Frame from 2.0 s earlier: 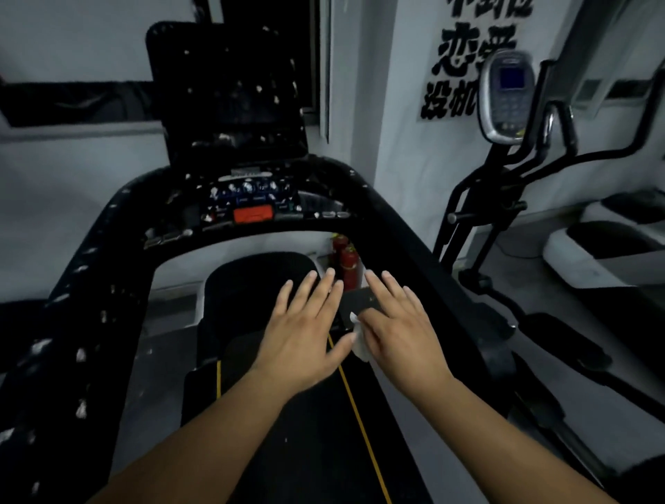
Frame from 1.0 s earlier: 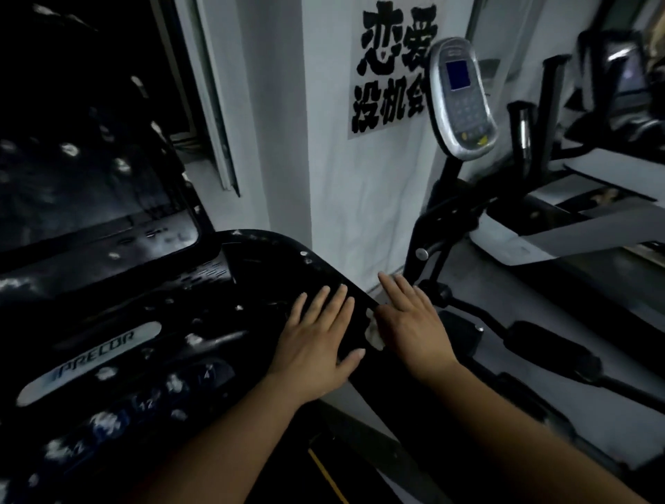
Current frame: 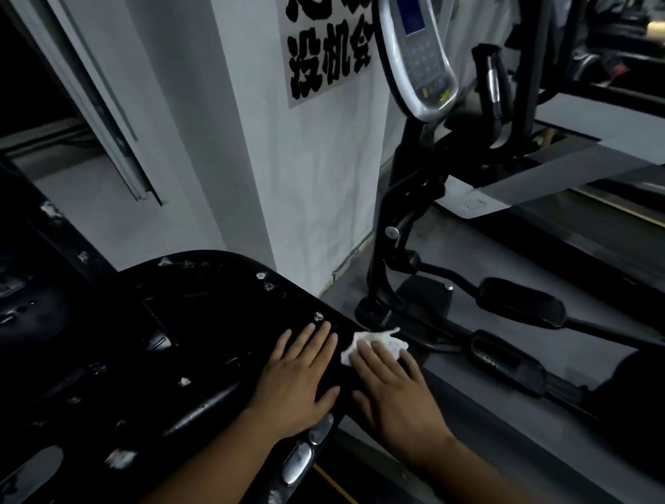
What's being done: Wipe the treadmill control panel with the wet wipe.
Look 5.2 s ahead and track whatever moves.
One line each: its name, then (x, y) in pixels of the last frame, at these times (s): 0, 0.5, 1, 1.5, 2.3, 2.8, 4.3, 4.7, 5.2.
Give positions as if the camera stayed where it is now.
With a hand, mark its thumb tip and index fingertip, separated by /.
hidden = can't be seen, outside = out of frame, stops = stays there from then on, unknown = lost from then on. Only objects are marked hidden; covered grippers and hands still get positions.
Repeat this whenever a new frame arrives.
white wet wipe: (374, 347) (370, 362) (357, 347) (369, 339) (334, 327) (329, 319) (304, 307) (298, 310) (294, 291)
left hand: (334, 389)/(328, 340) (329, 394)/(328, 345) (318, 384)/(318, 335) (317, 392)/(315, 337) (302, 384)/(303, 332) (297, 370)/(293, 317) (283, 369)/(278, 320) (267, 365)/(266, 316) (250, 347)/(252, 302)
right hand: (359, 393)/(360, 357) (350, 408)/(351, 375) (336, 390)/(341, 358) (345, 370)/(367, 342) (304, 373)/(320, 340) (317, 355)/(325, 323) (287, 361)/(298, 317) (280, 368)/(287, 324) (275, 337)/(294, 305)

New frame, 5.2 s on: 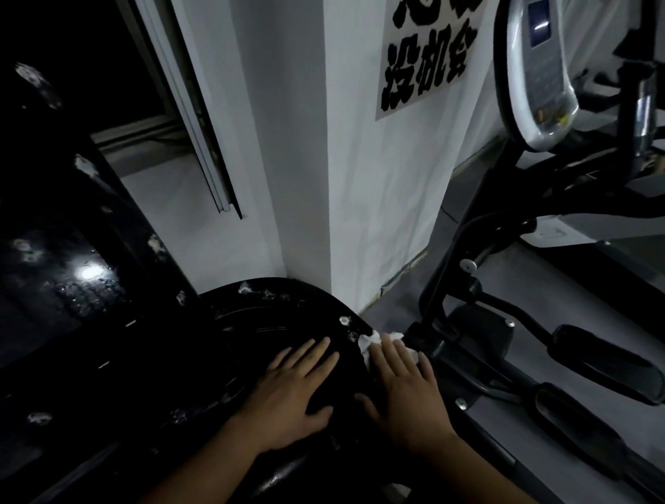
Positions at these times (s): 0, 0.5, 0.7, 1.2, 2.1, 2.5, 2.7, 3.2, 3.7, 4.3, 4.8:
white wet wipe: (382, 348) (376, 361) (372, 351) (372, 344) (353, 321) (357, 329) (351, 315) (359, 331) (330, 305) (302, 293) (309, 309)
left hand: (333, 413)/(336, 355) (331, 404)/(340, 348) (328, 397)/(332, 344) (328, 369)/(332, 320) (324, 370)/(332, 319) (322, 369)/(331, 320) (322, 367)/(330, 320) (324, 361)/(325, 312) (304, 348)/(302, 301) (265, 365)/(281, 318) (239, 353)/(253, 303)
right hand: (361, 403)/(379, 362) (359, 427)/(365, 379) (348, 412)/(363, 370) (354, 401)/(366, 359) (325, 381)/(337, 334) (342, 388)/(343, 343) (330, 359)/(341, 311) (341, 389)/(350, 345) (316, 355)/(320, 304) (285, 343)/(287, 293) (305, 371)/(301, 326)

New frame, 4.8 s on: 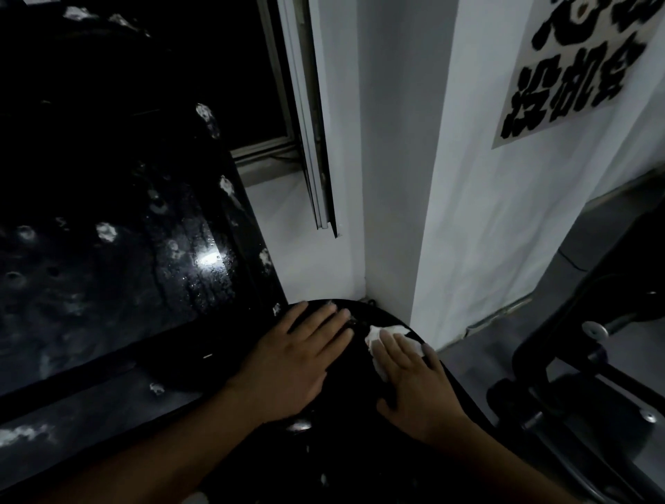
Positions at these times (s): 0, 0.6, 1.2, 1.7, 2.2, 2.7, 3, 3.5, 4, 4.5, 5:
white wet wipe: (391, 344) (370, 328) (347, 308) (342, 318) (329, 305) (321, 321) (319, 317) (323, 307) (309, 307) (330, 309) (311, 304)
left hand: (316, 374)/(337, 326) (302, 366)/(327, 325) (294, 340)/(301, 287) (295, 341)/(299, 293) (285, 345)/(288, 302) stops
right hand: (377, 411)/(378, 359) (353, 384)/(352, 326) (325, 357)/(333, 304) (341, 354)/(326, 313) (322, 334)/(307, 302) (323, 357)/(304, 321) (320, 351)/(296, 317) (320, 355)/(315, 324) (305, 340)/(297, 310) (336, 355)/(322, 318) (299, 337)/(292, 308)

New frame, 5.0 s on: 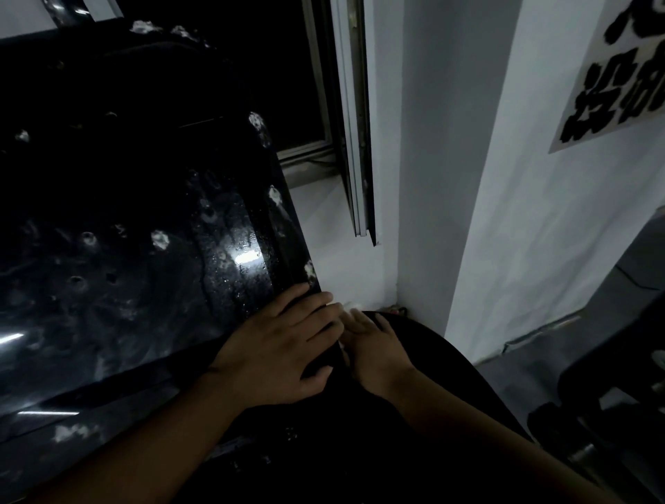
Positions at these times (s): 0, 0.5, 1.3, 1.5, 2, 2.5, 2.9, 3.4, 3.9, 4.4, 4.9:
white wet wipe: (350, 317) (365, 327) (374, 385) (362, 381) (313, 341) (305, 313) (295, 299) (320, 318) (306, 320) (309, 319) (305, 290)
left hand: (326, 365)/(330, 321) (326, 364)/(331, 320) (300, 424)/(317, 361) (285, 439)/(302, 373) (267, 411)/(276, 345) (274, 377)/(272, 315) (272, 361)/(265, 296) (280, 351)/(268, 287) (280, 348)/(268, 285) (279, 347)/(270, 283) (279, 333)/(272, 268)
right hand: (339, 352)/(330, 320) (360, 357)/(353, 341) (389, 400)/(369, 382) (374, 394)/(360, 373) (300, 386)/(304, 337) (293, 354)/(295, 305) (293, 332)/(302, 276) (298, 373)/(314, 302) (276, 384)/(298, 312) (289, 384)/(302, 311) (279, 340)/(305, 263)

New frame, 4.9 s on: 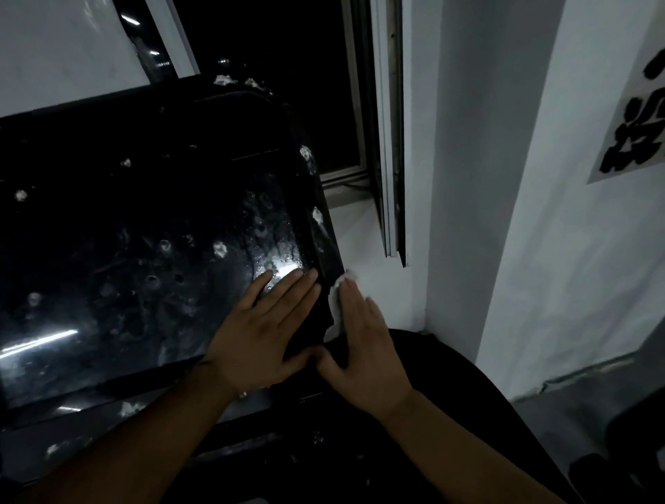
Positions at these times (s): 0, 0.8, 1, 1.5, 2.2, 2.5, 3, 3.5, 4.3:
white wet wipe: (339, 301) (333, 290) (329, 285) (333, 303) (346, 296) (338, 283) (342, 312) (343, 315) (333, 252)
left hand: (313, 339)/(311, 280) (312, 339)/(312, 282) (311, 341)/(311, 284) (311, 341)/(310, 283) (311, 340)/(310, 282) (311, 341)/(310, 282) (311, 339)/(311, 281) (312, 338)/(310, 282) (296, 314)/(297, 253)
right hand: (313, 345)/(340, 277) (313, 333)/(332, 275) (326, 303)/(322, 277) (317, 337)/(324, 293) (320, 333)/(348, 273) (312, 331)/(339, 274) (317, 357)/(336, 297) (315, 362)/(337, 298) (293, 302)/(328, 243)

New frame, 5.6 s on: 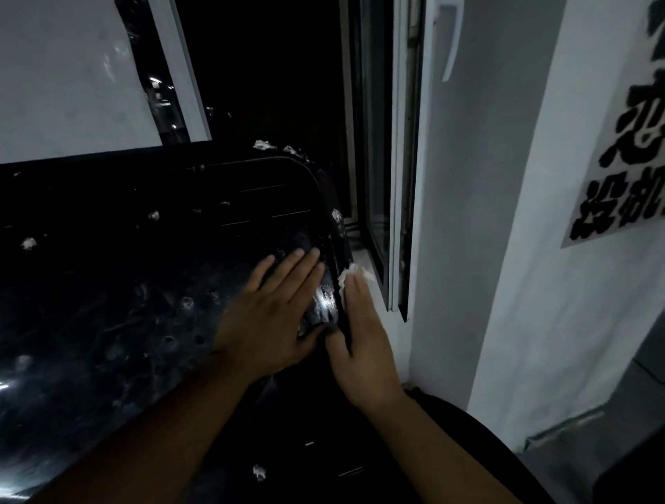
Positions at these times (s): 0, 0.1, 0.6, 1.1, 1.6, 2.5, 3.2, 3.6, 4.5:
white wet wipe: (351, 279) (355, 303) (350, 273) (352, 288) (351, 303) (353, 302) (349, 245) (341, 216) (343, 226)
left hand: (324, 321)/(313, 263) (324, 320)/(312, 261) (325, 319)/(313, 261) (329, 319)/(313, 262) (328, 318)/(313, 261) (325, 318)/(314, 260) (319, 279)/(308, 228) (315, 283)/(309, 228) (312, 285)/(309, 229)
right hand: (333, 328)/(350, 271) (339, 353)/(351, 293) (330, 323)/(346, 266) (340, 329)/(348, 271) (336, 342)/(343, 282) (329, 352)/(348, 295) (318, 282)/(336, 228) (309, 252)/(335, 207) (309, 268)/(318, 222)

